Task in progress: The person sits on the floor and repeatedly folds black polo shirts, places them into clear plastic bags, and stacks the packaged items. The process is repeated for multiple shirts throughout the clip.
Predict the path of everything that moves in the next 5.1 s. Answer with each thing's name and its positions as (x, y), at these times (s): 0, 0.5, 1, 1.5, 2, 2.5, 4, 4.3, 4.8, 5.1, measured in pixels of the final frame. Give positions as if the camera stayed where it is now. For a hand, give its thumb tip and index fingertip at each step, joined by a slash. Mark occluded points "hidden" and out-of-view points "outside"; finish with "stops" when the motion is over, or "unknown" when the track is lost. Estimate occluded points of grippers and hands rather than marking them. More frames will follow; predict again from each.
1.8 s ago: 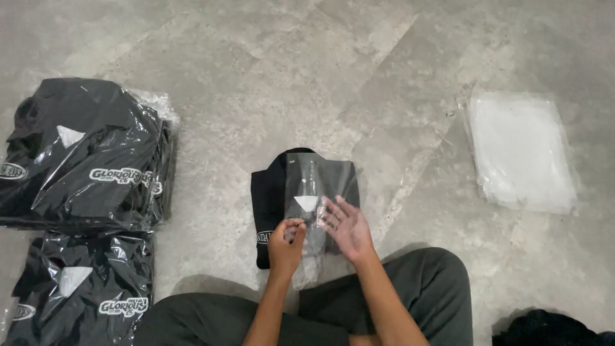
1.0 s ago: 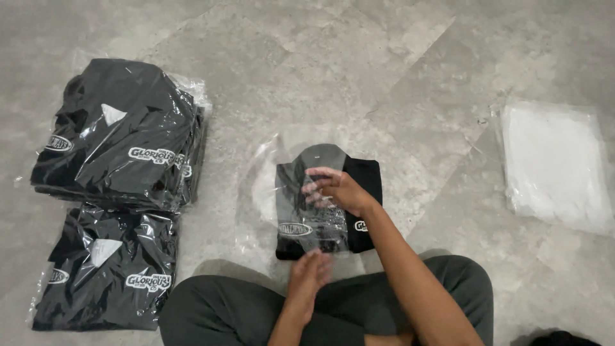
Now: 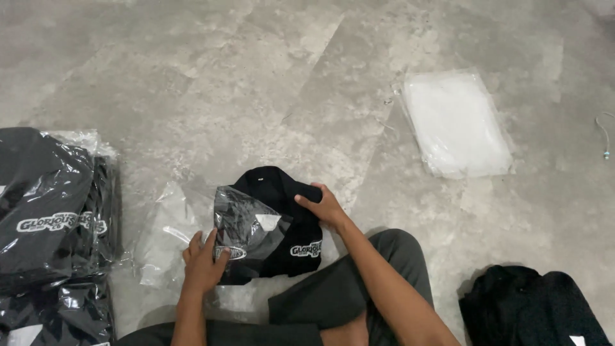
black polo shirt: (268, 229) (277, 241) (269, 238) (307, 202) (307, 200) (312, 214) (320, 190) (319, 186) (324, 189) (322, 198)
clear plastic bag: (209, 235) (208, 234) (194, 241) (202, 241) (203, 239) (203, 238) (215, 230) (217, 228) (216, 224) (218, 223)
left hand: (227, 250)/(214, 230) (221, 245)/(208, 232) (198, 252)/(166, 244) (204, 248)/(184, 240) (211, 236)/(182, 230) (212, 236)/(181, 228) (240, 245)/(231, 224) (239, 241)/(229, 221) (239, 238)/(228, 220) (256, 244)/(235, 225)
right hand: (297, 197)/(311, 185) (304, 215)/(313, 205) (294, 216)/(301, 206) (330, 218)/(346, 223) (299, 189)/(302, 154) (315, 204)/(305, 190) (331, 215)/(317, 187) (325, 210)/(315, 154) (321, 213)/(328, 172) (319, 216)/(327, 176)

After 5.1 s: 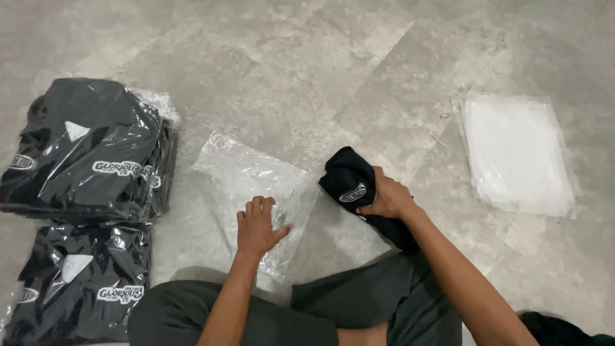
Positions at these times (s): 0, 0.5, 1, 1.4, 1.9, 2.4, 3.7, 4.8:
black polo shirt: (365, 196) (325, 206) (324, 212) (321, 223) (314, 208) (307, 202) (296, 183) (299, 191)
clear plastic bag: (258, 200) (245, 191) (246, 181) (251, 170) (254, 152) (254, 148) (256, 132) (270, 151)
left hand: (289, 228)/(272, 206) (276, 214)/(274, 214) (271, 196)/(274, 190) (269, 194)/(271, 186) (274, 196)/(273, 190) (287, 195)/(288, 191) (275, 185)/(273, 186) (288, 212)/(289, 210)
right hand: (356, 214)/(371, 177) (324, 229)/(330, 182) (327, 228)/(333, 186) (324, 235)/(314, 202) (311, 222)/(319, 183) (313, 216)/(313, 179) (295, 186)/(304, 152) (294, 191)/(308, 159)

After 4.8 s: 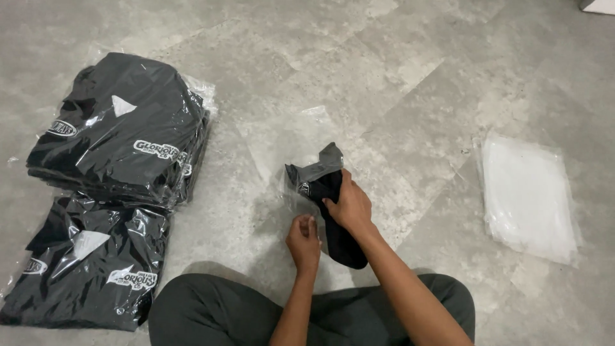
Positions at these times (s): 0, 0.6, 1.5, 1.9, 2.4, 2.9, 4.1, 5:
black polo shirt: (330, 202) (302, 172) (291, 161) (294, 159) (288, 150) (288, 150) (321, 160) (329, 160)
clear plastic bag: (303, 159) (290, 163) (290, 162) (294, 164) (288, 156) (287, 158) (322, 168) (330, 171)
left hand: (311, 221)/(312, 219) (309, 220)/(307, 216) (308, 219)/(308, 219) (305, 224)/(306, 223) (304, 223)/(302, 223) (290, 225)/(280, 224) (295, 211)/(284, 176) (279, 228)/(293, 220)
right hand: (325, 201)/(343, 173) (310, 168)/(317, 142) (307, 167)/(311, 144) (275, 189)/(295, 147) (266, 180)/(279, 134) (276, 186)/(286, 147) (379, 214)/(378, 212) (388, 225)/(389, 224)

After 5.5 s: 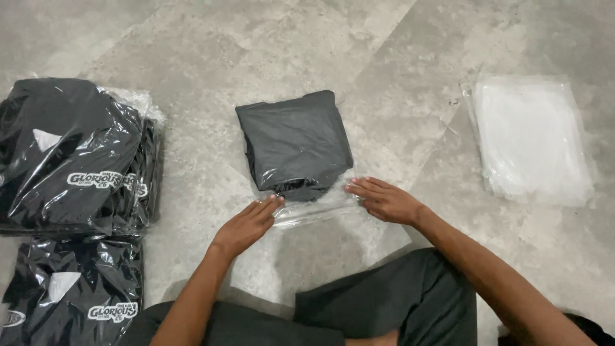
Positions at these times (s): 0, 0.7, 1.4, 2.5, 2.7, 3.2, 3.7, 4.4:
clear plastic bag: (297, 156) (296, 148) (297, 147) (298, 146) (299, 146) (296, 139) stops
left hand: (257, 227)/(268, 219) (256, 211)/(258, 210) (260, 192)/(260, 190) (246, 179)/(248, 187) (228, 180)/(236, 186) (312, 170)/(305, 138) stops
right hand: (360, 203)/(364, 204) (362, 186)/(362, 189) (361, 167)/(361, 169) (357, 171)/(361, 172) (371, 160)/(368, 162) (313, 171)/(309, 140) stops

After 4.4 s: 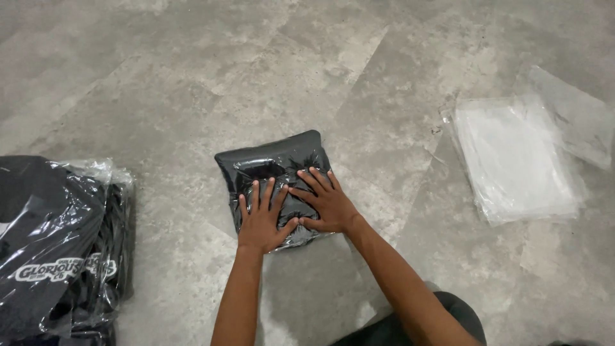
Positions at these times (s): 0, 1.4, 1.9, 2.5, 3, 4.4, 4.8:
black polo shirt: (277, 188) (306, 233) (314, 248) (309, 242) (311, 247) outside outside
clear plastic bag: (277, 190) (306, 230) (313, 245) (309, 239) (309, 244) outside outside
left hand: (299, 221)/(287, 186) (283, 259)/(278, 240) (259, 256)/(245, 232) (306, 243)/(290, 216) (268, 252)/(243, 239) outside outside
right hand: (297, 220)/(288, 190) (353, 252)/(361, 240) (350, 228)/(339, 210) (309, 235)/(305, 205) (336, 220)/(355, 193) outside outside

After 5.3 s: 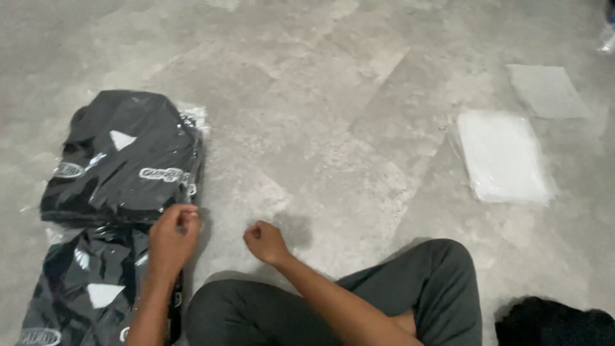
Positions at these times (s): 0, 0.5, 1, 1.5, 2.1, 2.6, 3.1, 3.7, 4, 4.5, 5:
black polo shirt: (555, 325) (555, 325) outside outside (521, 329) (507, 298) (509, 291) (516, 299) (518, 294) (496, 287) (342, 199)
left hand: (194, 217)/(195, 209) (460, 256)/(463, 243) outside outside (541, 345)/(479, 306) (523, 309)/(479, 284) (520, 321)/(488, 291) (536, 305)/(493, 268) (533, 293)/(495, 261) (494, 277)/(468, 244) (332, 213)/(310, 189)
right hand: (246, 234)/(247, 234) (456, 225)/(452, 219) outside outside outside outside (610, 315)/(601, 317) outside/(597, 318) (583, 284)/(577, 301) (544, 283)/(556, 297) (379, 185)/(388, 174)

